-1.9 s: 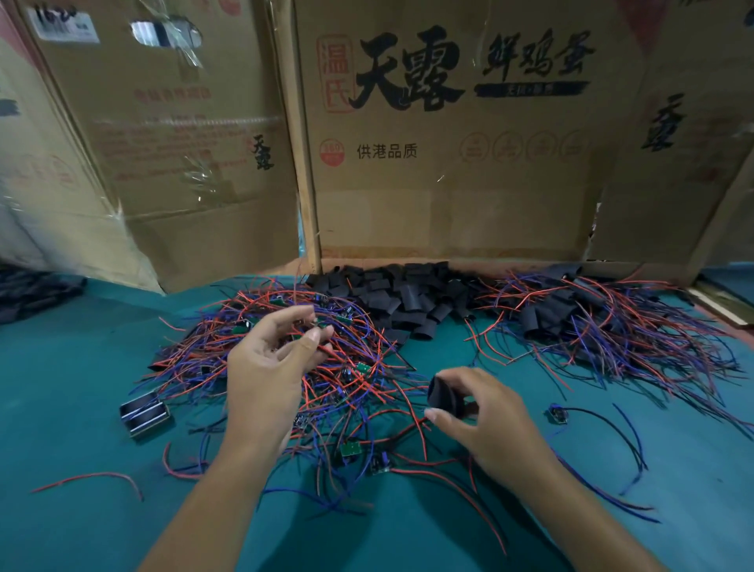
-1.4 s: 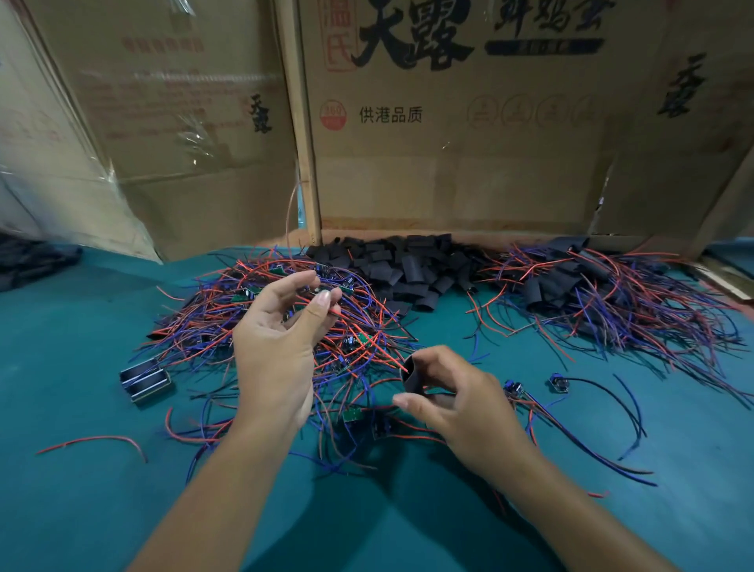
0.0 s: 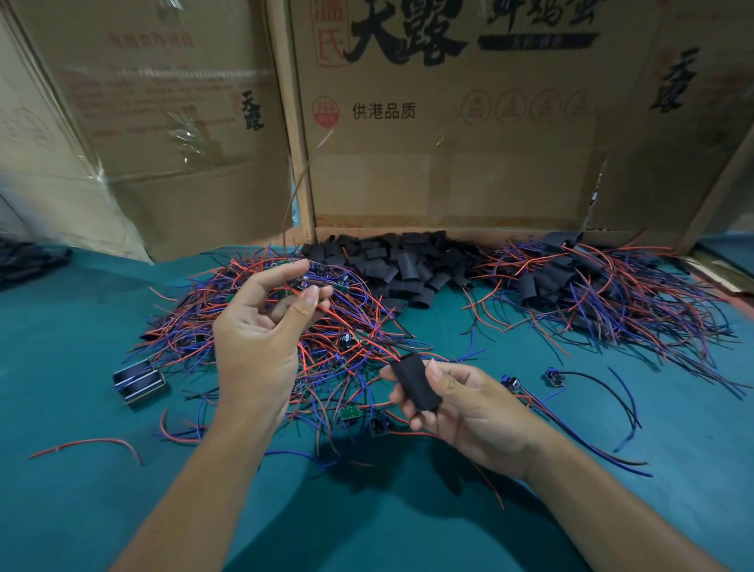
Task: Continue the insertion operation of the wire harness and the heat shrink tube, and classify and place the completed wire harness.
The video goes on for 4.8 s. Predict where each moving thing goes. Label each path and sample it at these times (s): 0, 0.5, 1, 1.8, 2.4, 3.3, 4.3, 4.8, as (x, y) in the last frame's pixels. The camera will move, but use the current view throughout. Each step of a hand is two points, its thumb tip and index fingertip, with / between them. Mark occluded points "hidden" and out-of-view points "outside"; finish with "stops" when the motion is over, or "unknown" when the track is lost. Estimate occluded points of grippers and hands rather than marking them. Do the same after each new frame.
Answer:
black heat shrink tube: (416, 382) (420, 380) (415, 384) (411, 386) (410, 385) (424, 353) (459, 335) (456, 336)
small circuit board with wires: (302, 283) (294, 266) (288, 263) (292, 267) (302, 273) (401, 335) (428, 327) (427, 330)
left hand: (314, 290)/(304, 266) (315, 291)/(310, 268) (312, 292)/(311, 272) (310, 291)/(313, 272) (322, 295)/(325, 281) (394, 338)/(403, 320) (429, 352)/(441, 311) (404, 335)/(432, 329)
right hand: (427, 365)/(382, 378) (432, 363)/(383, 378) (429, 367)/(383, 382) (423, 368)/(382, 384) (419, 369)/(382, 382) (404, 371)/(406, 344) (434, 342)/(444, 315) (429, 343)/(438, 319)

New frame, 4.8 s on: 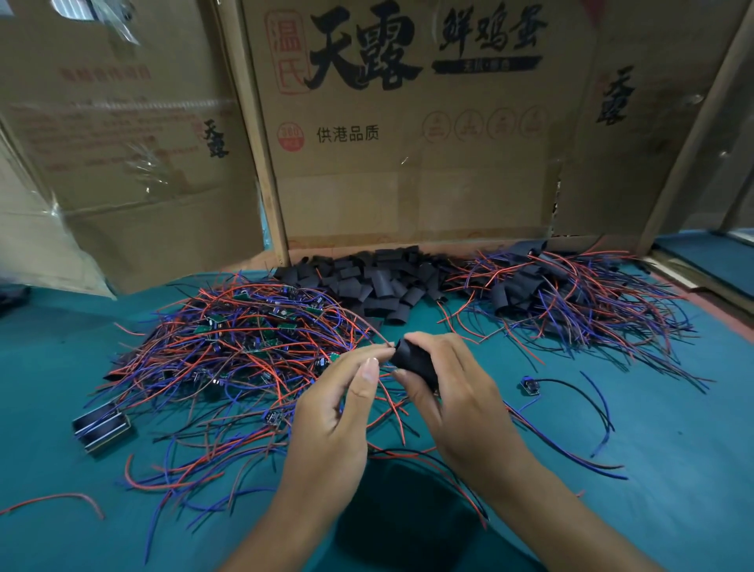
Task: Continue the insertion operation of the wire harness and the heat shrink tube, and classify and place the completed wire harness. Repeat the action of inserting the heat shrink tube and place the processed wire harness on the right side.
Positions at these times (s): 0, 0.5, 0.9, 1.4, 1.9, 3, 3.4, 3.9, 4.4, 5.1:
black heat shrink tube: (416, 361) (387, 387) (380, 377) (510, 239) (505, 259) stops
small circuit board with wires: (396, 351) (381, 383) (379, 373) (514, 245) hidden hidden hidden hidden hidden hidden
black heat shrink tube: hidden hidden hidden hidden (394, 307) (393, 382) (403, 369) (408, 370) (410, 373) (408, 377)
small circuit board with wires: hidden hidden hidden hidden hidden hidden (252, 346) (220, 306) (256, 284) (258, 313)
left hand: (372, 360)/(400, 351) (364, 358)/(378, 367) (359, 360)/(356, 372) (354, 373)/(351, 388) (297, 345)/(297, 361) (379, 403)/(392, 353) (255, 347)/(254, 327) (236, 306)/(236, 293) (270, 287)/(257, 272) (285, 314)/(265, 293)
right hand: (399, 364)/(408, 339) (382, 401)/(379, 366) (388, 378)/(378, 369) (516, 231)/(525, 226) (378, 324)/(402, 302) (397, 363)/(364, 358) (406, 365)/(390, 359) (404, 369)/(394, 360) (405, 374)/(401, 360) (393, 396)/(397, 363)

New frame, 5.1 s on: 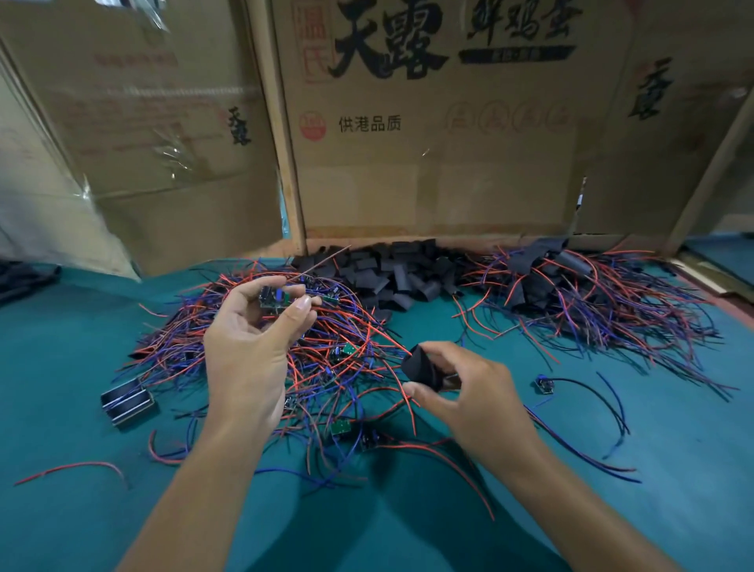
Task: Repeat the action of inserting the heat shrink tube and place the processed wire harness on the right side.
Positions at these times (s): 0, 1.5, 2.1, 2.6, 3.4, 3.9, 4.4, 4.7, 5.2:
black heat shrink tube: (422, 369) (420, 360) (419, 360) (423, 355) (421, 354) (419, 355) (462, 316) hidden hidden
small circuit board with wires: (278, 300) (350, 317) (390, 339) (396, 341) (405, 351) (406, 351) (460, 314) hidden hidden
left hand: (304, 302)/(285, 281) (363, 319)/(357, 296) (378, 333)/(396, 324) (384, 336)/(395, 330) (396, 344)/(399, 340) (387, 344)/(405, 346) (382, 348)/(387, 347) (346, 340)/(342, 362) (333, 342)/(323, 352)
right hand: (406, 387)/(412, 356) (405, 376)/(410, 340) (405, 376)/(407, 332) (412, 367)/(416, 326) (412, 367)/(414, 324) (417, 370)/(412, 335) (459, 317)/(456, 304) (515, 237)/(523, 223) (412, 287)/(420, 291)

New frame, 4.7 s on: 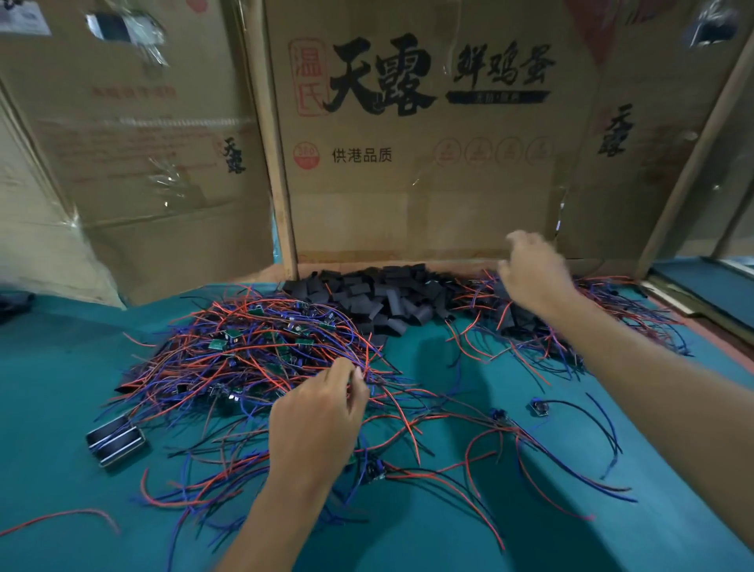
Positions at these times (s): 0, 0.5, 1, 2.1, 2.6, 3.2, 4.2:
black heat shrink tube: hidden (404, 302) (419, 410) (423, 403) (424, 403) (427, 400) (379, 448)
small circuit board with wires: hidden hidden hidden (252, 322) (233, 286) (259, 269) (297, 335)
left hand: (351, 370)/(346, 392) (336, 372)/(326, 382) (433, 437)/(426, 385) (239, 338)/(243, 334) (227, 276)/(233, 274) (278, 278)/(280, 265) (311, 326)/(341, 320)
right hand: (505, 265)/(511, 251) (407, 312)/(415, 316) (418, 405)/(397, 419) (421, 394)/(403, 407) (422, 393)/(404, 407) (427, 391)/(407, 406) (372, 447)/(366, 440)

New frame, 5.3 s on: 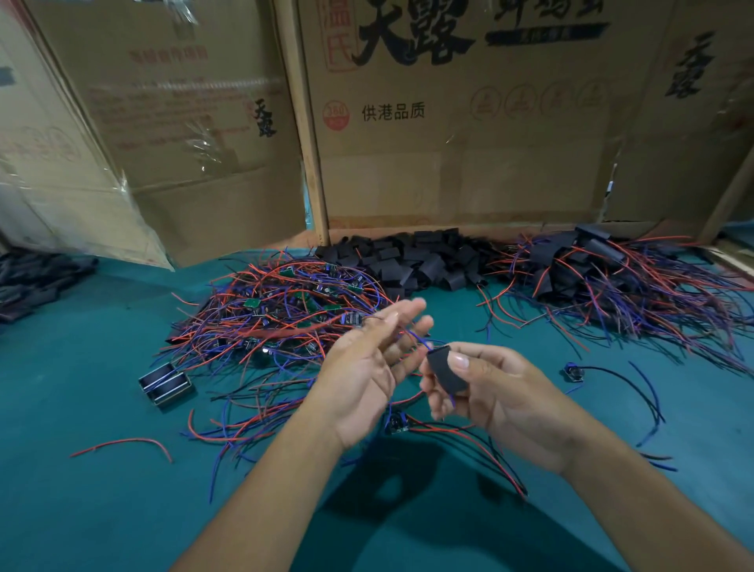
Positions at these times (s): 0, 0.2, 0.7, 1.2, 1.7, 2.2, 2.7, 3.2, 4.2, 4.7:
black heat shrink tube: (448, 370) (450, 375) (468, 343) (452, 358) (458, 351) (461, 349) (451, 357) (473, 338) (455, 358) (457, 358)
small circuit board with wires: (352, 320) (356, 329) (302, 307) (300, 303) (286, 305) (300, 307) (366, 327) (386, 317) (433, 353) (436, 353)
left hand: (395, 317)/(414, 305) (412, 327)/(429, 323) (360, 300)/(375, 301) (370, 298)/(388, 298) (368, 291)/(387, 289) (384, 294)/(400, 295) (441, 339)/(453, 339) (405, 317)/(401, 301) (438, 340)/(422, 359) (436, 352)/(430, 355)
right hand: (446, 359)/(419, 373) (449, 363)/(421, 376) (458, 356)/(459, 344) (433, 369)/(443, 357) (442, 360)/(448, 350) (441, 360)/(456, 350) (435, 367)/(437, 354) (460, 342)/(457, 343) (435, 371)/(441, 343) (439, 369)/(446, 344)

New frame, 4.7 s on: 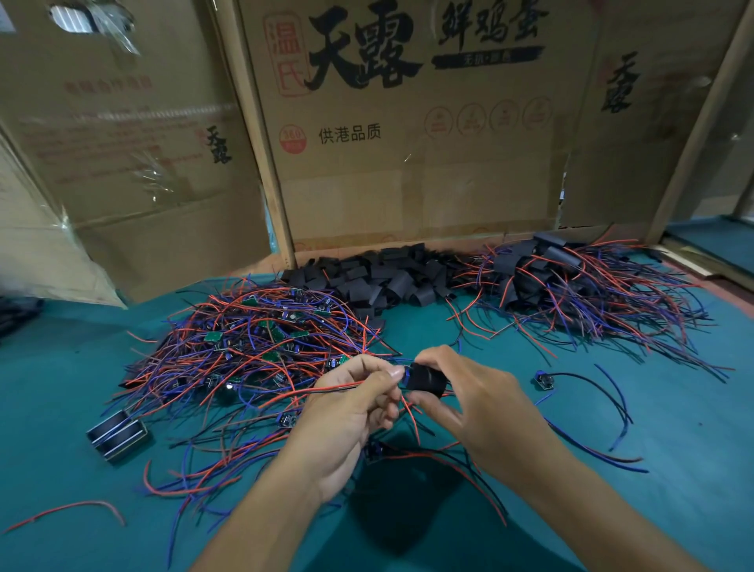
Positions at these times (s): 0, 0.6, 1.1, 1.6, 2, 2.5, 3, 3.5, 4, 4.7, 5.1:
black heat shrink tube: (425, 380) (423, 381) (441, 344) hidden hidden hidden hidden hidden hidden hidden hidden
small circuit board with wires: (404, 376) (406, 376) (439, 343) hidden hidden hidden hidden hidden hidden hidden hidden
black heat shrink tube: hidden hidden hidden hidden hidden (400, 374) (411, 373) (411, 377) (416, 370) (408, 378) (363, 430)
small circuit board with wires: hidden hidden hidden hidden hidden hidden hidden (220, 323) (185, 227) (261, 313) (241, 303)
left hand: (403, 376)/(397, 379) (399, 370)/(405, 386) (386, 361)/(399, 377) (348, 354)/(339, 381) (350, 359)/(336, 386) (409, 401)/(390, 351) (389, 374)/(375, 336) (217, 345)/(221, 330) (204, 235)/(203, 213) (259, 320)/(267, 310) (243, 311)/(248, 303)
right hand: (408, 393)/(414, 366) (414, 390)/(414, 377) (432, 346)/(441, 338) (445, 277)/(452, 271) (430, 295)/(424, 284) (402, 367)/(407, 390) (415, 367)/(389, 376) (406, 369)/(391, 374) (409, 362)/(396, 370) (388, 397)/(400, 380) (341, 453)/(360, 434)

